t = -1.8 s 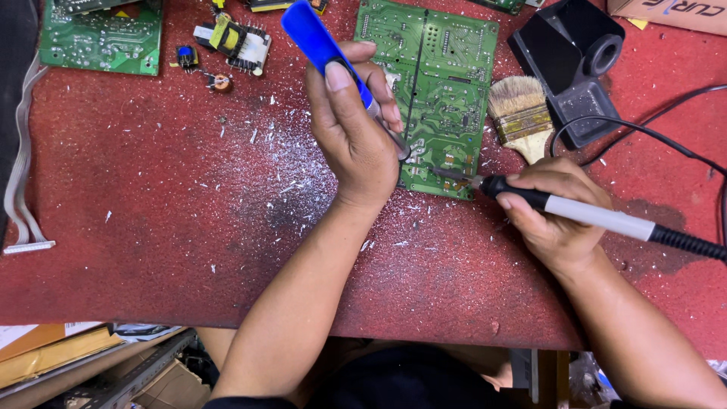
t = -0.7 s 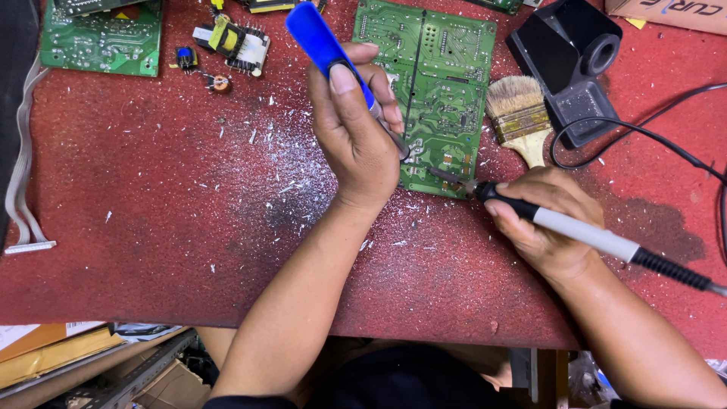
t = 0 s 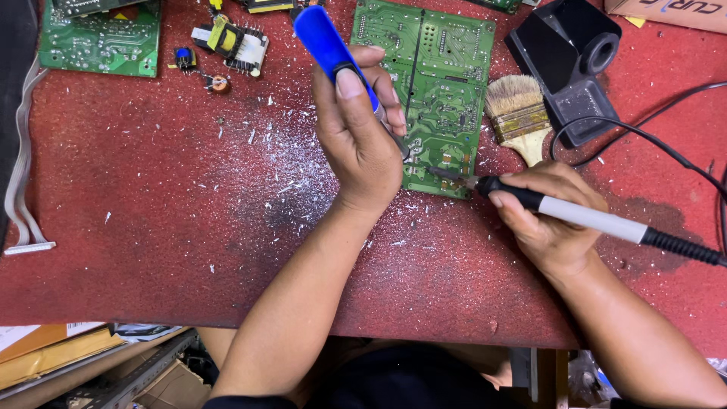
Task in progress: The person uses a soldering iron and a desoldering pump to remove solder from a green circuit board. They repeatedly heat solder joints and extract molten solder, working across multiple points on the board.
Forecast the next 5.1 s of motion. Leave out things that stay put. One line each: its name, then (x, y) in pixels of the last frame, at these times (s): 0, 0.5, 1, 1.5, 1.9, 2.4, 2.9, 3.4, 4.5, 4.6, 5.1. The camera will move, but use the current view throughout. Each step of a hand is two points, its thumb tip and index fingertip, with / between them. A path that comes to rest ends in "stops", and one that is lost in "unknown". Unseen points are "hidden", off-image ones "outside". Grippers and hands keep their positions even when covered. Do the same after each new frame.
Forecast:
blue desoldering pump: (357, 87) (361, 87) (375, 61) (348, 63) (285, 150) (282, 157) (345, 89) (362, 90) (252, 91) (243, 90) (307, 102)
white and black soldering iron: (568, 211) (572, 201) (573, 195) (573, 193) (571, 192) (569, 190) (572, 186) (575, 174) (597, 153) (597, 153) (582, 156)
left hand: (346, 77)/(376, 58) (352, 81)/(383, 60) (400, 71)/(384, 20) (344, 51)/(357, 32) (227, 209)/(330, 165) (257, 150)/(318, 138) (328, 88)/(376, 72) (364, 96)/(383, 64) (217, 74)/(254, 35) (202, 73)/(215, 23) (265, 89)/(342, 79)
right hand: (494, 192)/(509, 178) (500, 183)/(514, 171) (502, 180)/(515, 169) (500, 180)/(516, 167) (499, 179)/(514, 167) (496, 178)/(513, 165) (500, 176)/(513, 162) (504, 164)/(513, 156) (551, 138)/(537, 141) (551, 138)/(537, 141) (532, 146)/(522, 144)

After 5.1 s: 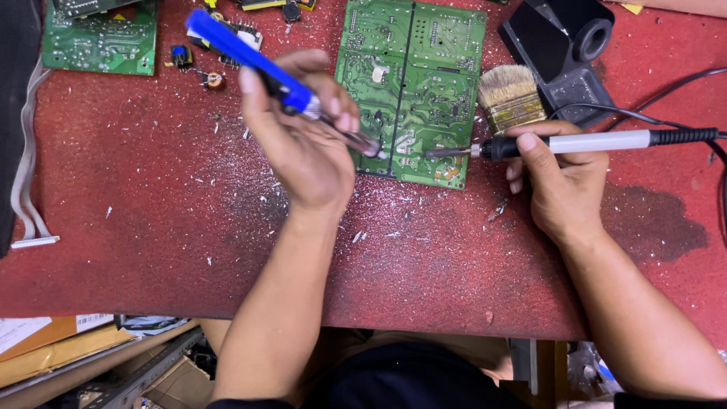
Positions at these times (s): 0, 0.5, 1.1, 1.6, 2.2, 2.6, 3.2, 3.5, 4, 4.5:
blue desoldering pump: (291, 91) (315, 92) (329, 96) (331, 96) (340, 94) (350, 96) stops
white and black soldering iron: (574, 143) (572, 146) (569, 168) (566, 177) (565, 181) (569, 146) (571, 142) (571, 143) (573, 160) (572, 169)
left hand: (248, 79)/(324, 67) (287, 82)/(350, 77) (321, 90)/(369, 82) (320, 93)/(371, 84) (326, 95)/(373, 78) (344, 98)/(387, 82) (347, 98)/(389, 81) (348, 98)/(390, 81) (352, 98)/(392, 83) (356, 103)/(395, 86)
right hand: (523, 134)/(514, 133) (522, 134)/(513, 137) (513, 155)/(505, 150) (509, 164)/(504, 155) (509, 169)/(503, 158) (522, 136)/(514, 140) (523, 132)/(514, 136) (524, 132)/(514, 136) (513, 151)/(511, 146) (507, 159)/(510, 148)

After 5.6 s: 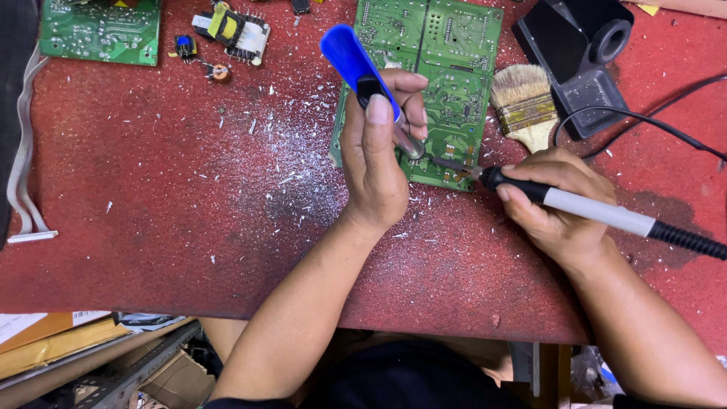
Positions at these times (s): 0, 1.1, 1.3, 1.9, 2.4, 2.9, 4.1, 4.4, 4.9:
blue desoldering pump: (375, 95) (390, 89) (443, 112) (267, 90) (288, 80) (338, 84) (356, 81) stops
white and black soldering iron: (573, 204) (592, 175) (624, 158) (599, 165) (596, 162) (586, 157) (585, 167) (584, 171) (589, 169)
left hand: (377, 104)/(418, 86) (415, 105)/(431, 79) (458, 140)/(459, 111) (224, 73)/(305, 99) (244, 71)/(305, 39) (309, 77)/(369, 63) (362, 90)/(380, 55) (365, 92)/(380, 55) (370, 94)/(380, 55)
right hand: (500, 184)/(511, 170) (527, 165)/(547, 152) (562, 139)/(586, 138) (535, 153)/(550, 152) (533, 148)/(548, 148) (529, 146)/(539, 144) (523, 159)/(533, 152) (522, 163)/(529, 155) (525, 163)/(534, 160)

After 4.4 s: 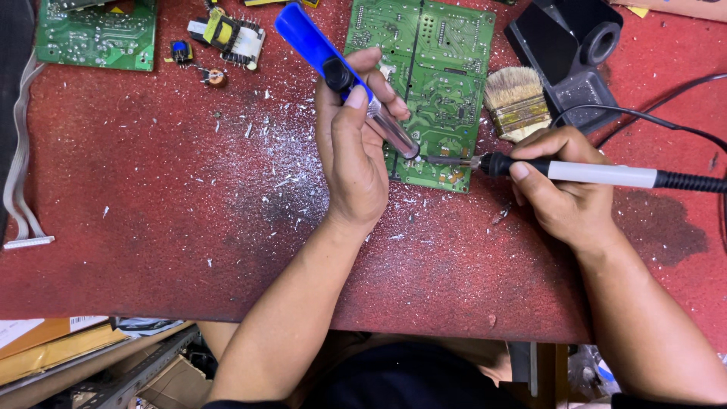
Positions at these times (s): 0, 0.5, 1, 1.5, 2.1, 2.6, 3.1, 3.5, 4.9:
blue desoldering pump: (351, 86) (352, 88) (353, 85) (352, 86) (356, 88) (390, 91) (288, 69) (255, 78) (303, 110)
white and black soldering iron: (576, 172) (581, 170) (581, 163) (579, 171) (576, 179) (617, 146) (595, 154) (597, 149) (589, 148)
left hand: (358, 96)/(372, 59) (363, 97)/(372, 59) (367, 100)/(376, 60) (346, 91)/(376, 56) (364, 95)/(379, 59) (419, 114)/(422, 79) (263, 65)/(278, 47) (227, 69)/(222, 31) (242, 121)/(346, 133)
right hand: (515, 164)/(522, 157) (518, 164)/(527, 161) (525, 152)/(535, 149) (520, 163)/(529, 155) (518, 169)/(525, 160) (566, 129)/(569, 130) (541, 145)/(546, 142) (546, 137)/(547, 134) (537, 136)/(541, 134)

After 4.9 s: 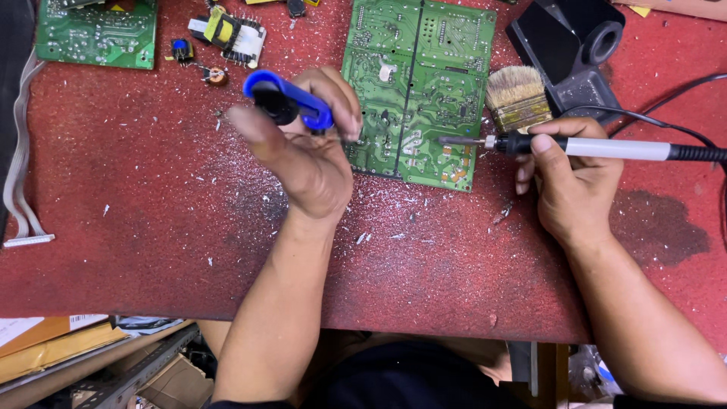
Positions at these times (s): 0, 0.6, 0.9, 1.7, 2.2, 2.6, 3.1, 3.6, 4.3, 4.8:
blue desoldering pump: (304, 109) (296, 86) (334, 90) (356, 95) (358, 94) (356, 90) (355, 88) (349, 88) (349, 79) (353, 78)
white and black soldering iron: (591, 148) (586, 147) (583, 149) (574, 186) (564, 174) (558, 177) (556, 182) (557, 184) (560, 181) (564, 173)
left hand: (242, 120)/(347, 132) (267, 77)/(328, 63) (307, 86)/(371, 84) (343, 99)/(401, 96) (346, 96)/(402, 95) (341, 92)/(400, 92) (338, 92)/(398, 90) (330, 91)/(393, 84) (367, 89)/(382, 61) (371, 85)/(377, 55)
right hand: (539, 135)/(542, 133) (537, 137)/(538, 139) (532, 140)/(532, 142) (495, 184)/(519, 157) (478, 176)/(503, 149) (473, 178)/(498, 154) (473, 183)/(497, 162) (477, 184)/(496, 157) (478, 184)/(495, 153) (479, 176)/(501, 144)

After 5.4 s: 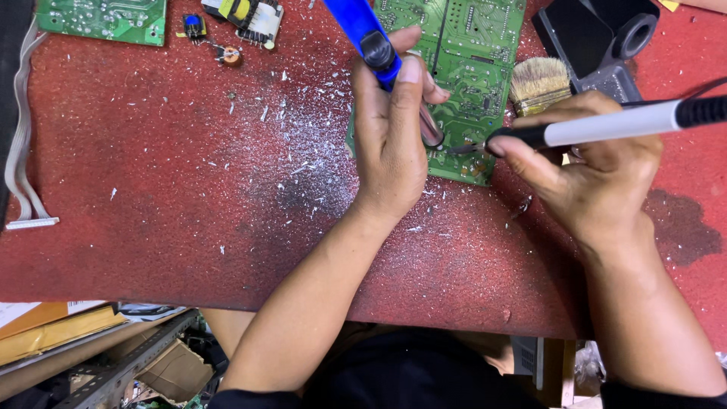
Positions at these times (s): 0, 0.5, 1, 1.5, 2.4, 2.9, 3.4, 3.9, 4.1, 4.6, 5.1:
blue desoldering pump: (384, 61) (386, 61) (387, 61) (396, 64) (299, 73) (309, 71) (366, 72) (377, 70) (378, 68) (386, 71) (391, 74)
white and black soldering iron: (588, 130) (590, 130) (594, 131) (602, 130) (613, 106) (606, 107) (607, 109) (609, 118) (611, 121) (610, 123) (609, 148)
left hand: (407, 70)/(410, 38) (396, 73)/(410, 37) (403, 73)/(412, 39) (413, 76)/(422, 42) (253, 42)/(332, 90) (261, 46)/(325, 20) (347, 65)/(407, 55) (366, 71)/(411, 46) (365, 70)/(411, 48) (375, 74)/(420, 50) (383, 75)/(425, 53)
right hand: (493, 140)/(523, 121) (495, 141)/(524, 126) (499, 141)/(527, 125) (508, 143)/(539, 125) (564, 99)/(562, 123) (556, 99)/(552, 124) (556, 102)/(547, 118) (545, 114)/(550, 120) (543, 117)/(547, 121) (542, 120)/(547, 119) (545, 136)/(545, 133)

